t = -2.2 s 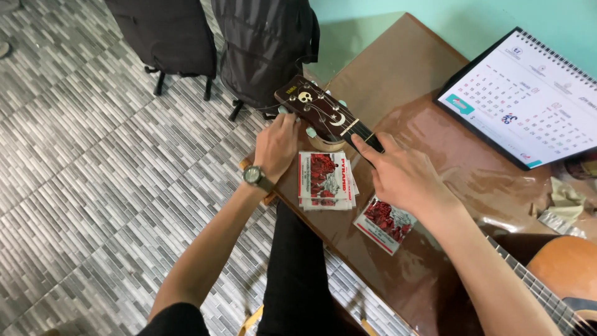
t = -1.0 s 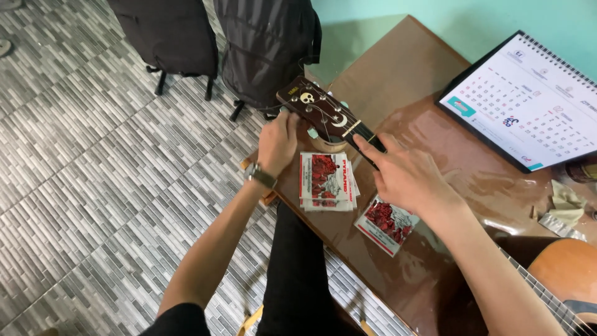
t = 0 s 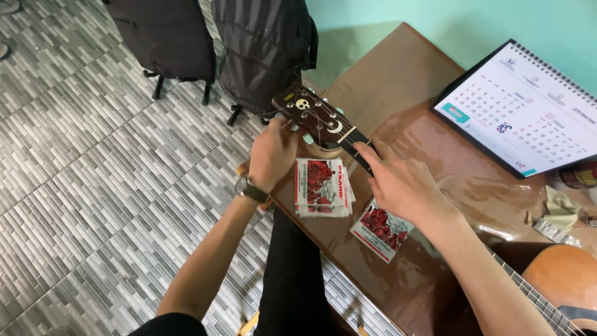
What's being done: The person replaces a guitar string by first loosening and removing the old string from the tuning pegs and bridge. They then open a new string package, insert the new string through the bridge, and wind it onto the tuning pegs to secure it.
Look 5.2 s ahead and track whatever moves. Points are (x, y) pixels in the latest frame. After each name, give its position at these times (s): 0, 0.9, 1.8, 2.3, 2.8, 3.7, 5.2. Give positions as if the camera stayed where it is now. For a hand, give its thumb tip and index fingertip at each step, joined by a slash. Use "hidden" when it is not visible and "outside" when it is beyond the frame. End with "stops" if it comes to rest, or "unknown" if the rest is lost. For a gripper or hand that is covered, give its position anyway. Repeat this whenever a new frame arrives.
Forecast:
acoustic guitar: (518, 278) (517, 278) (516, 280) (514, 280) (515, 280) (517, 279) (476, 267)
left hand: (296, 135)/(292, 131) (299, 131)/(292, 129) (296, 131)/(292, 135) (294, 131)/(290, 135) (293, 129)/(295, 136) (290, 124)/(294, 139) (298, 128)/(294, 130)
right hand: (372, 182)/(355, 148) (374, 180)/(355, 147) (372, 181)/(355, 150) (373, 181)/(355, 150) (374, 182)/(355, 148) (372, 179)/(369, 159) (394, 186)/(393, 159)

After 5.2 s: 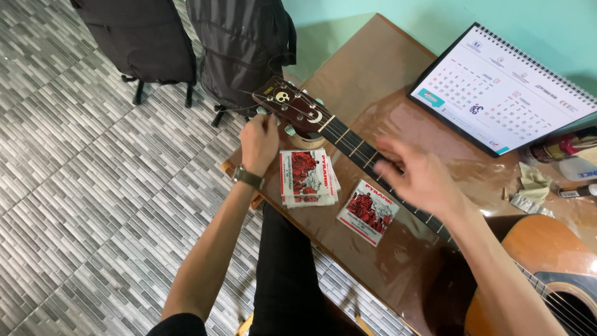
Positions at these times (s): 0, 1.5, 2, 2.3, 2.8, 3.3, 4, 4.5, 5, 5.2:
acoustic guitar: (457, 243) (493, 250) (462, 246) (455, 243) (456, 244) (458, 246) (457, 246) (488, 248) (453, 243) (452, 242)
right hand: (375, 171)/(372, 145) (377, 187)/(373, 156) (394, 173)/(389, 155) (390, 179)/(389, 157) (393, 182)/(393, 161) (410, 178)/(400, 167) (400, 175)/(398, 161) (368, 187)/(364, 164) (396, 167)/(391, 148) (392, 168)/(388, 155)

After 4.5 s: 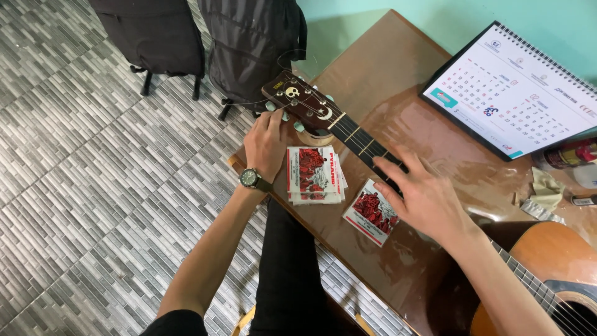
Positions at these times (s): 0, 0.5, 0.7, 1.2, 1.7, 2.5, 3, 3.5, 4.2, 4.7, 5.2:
acoustic guitar: (499, 254) (462, 247) (461, 246) (463, 248) (503, 257) (499, 253) (503, 258) (503, 258) (463, 248) stops
left hand: (283, 124)/(280, 111) (285, 116)/(285, 127) (280, 112)/(290, 123) (285, 121)/(282, 114) (282, 114)/(289, 123) (281, 112)/(283, 115) (280, 110)/(290, 121) (288, 118)/(283, 121) (284, 124)/(282, 119) (286, 119)/(281, 119) (280, 115)/(286, 123)
right hand: (378, 186)/(374, 163) (408, 167)/(403, 147) (403, 168)/(400, 154) (407, 170)/(403, 154) (390, 182)/(386, 169) (389, 166)/(402, 146) (383, 187)/(381, 168) (387, 185)/(391, 158) (397, 176)/(402, 153) (404, 167)/(401, 158) (400, 170)/(400, 156)

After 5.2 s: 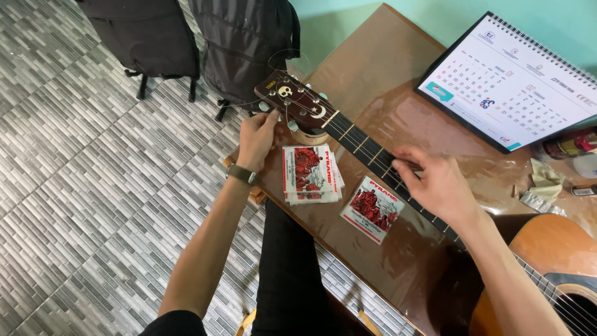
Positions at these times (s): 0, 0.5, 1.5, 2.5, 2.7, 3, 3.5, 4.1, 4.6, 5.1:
acoustic guitar: (459, 241) (458, 241) (458, 242) (507, 257) (506, 258) (509, 262) (515, 274) (505, 268) (496, 261) (499, 263)
right hand: (396, 166)/(396, 152) (398, 170)/(397, 158) (390, 172)/(394, 148) (393, 165)/(395, 153) (394, 164)/(395, 154) (396, 166)/(396, 154) (388, 189)/(391, 174) (399, 175)/(402, 168) (395, 179)/(400, 175) (397, 179)/(404, 176)

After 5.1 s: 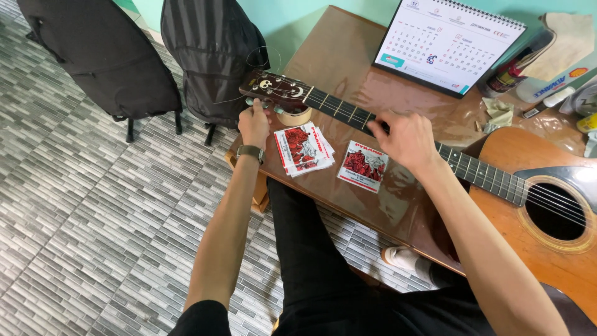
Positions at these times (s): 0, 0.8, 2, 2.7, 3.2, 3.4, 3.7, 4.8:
acoustic guitar: (474, 171) (478, 172) (478, 172) (482, 171) (485, 170) (486, 171) stops
left hand: (257, 101)/(271, 113) (260, 101)/(271, 111) (258, 103)/(274, 115) (313, 119)/(276, 108) (310, 111)/(273, 110) (315, 115)/(270, 109) (318, 121)/(272, 106) (319, 115)/(275, 104)
right hand: (374, 127)/(380, 124) (372, 126)/(379, 125) (366, 131)/(378, 115) (369, 139)/(381, 103) stops

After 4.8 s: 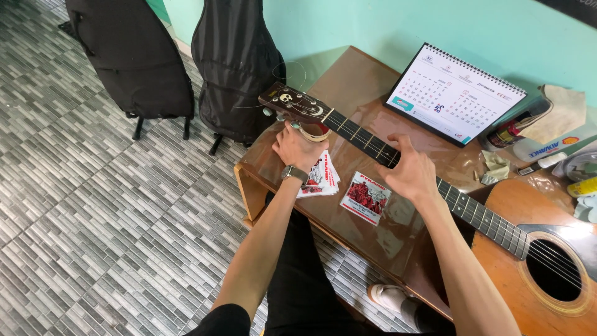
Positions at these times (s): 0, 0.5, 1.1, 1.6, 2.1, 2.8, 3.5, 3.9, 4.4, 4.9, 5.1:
roll of beige tape: (314, 132) (319, 135) (298, 130) (296, 132) stops
single red and white string packet: (366, 198) (366, 198) (366, 198) (366, 198) (363, 194) (380, 312) outside (395, 323) outside (412, 318) (419, 313)
left hand: (329, 141)/(289, 124) (334, 147)/(300, 131) (314, 140)/(278, 125) (313, 140)/(275, 123) (307, 161)/(297, 153) (379, 308)/(380, 307) outside/(410, 335) (409, 335)/(391, 319) outside/(415, 315) outside/(439, 301) outside/(446, 301)
right hand: (378, 168)/(389, 140) (381, 166)/(393, 139) (376, 171)/(387, 143) (374, 171)/(388, 143) (369, 187)/(379, 182) (408, 314)/(418, 303) outside outside/(464, 313) (434, 330)/(442, 318) outside/(452, 321) (434, 327)/(440, 313)

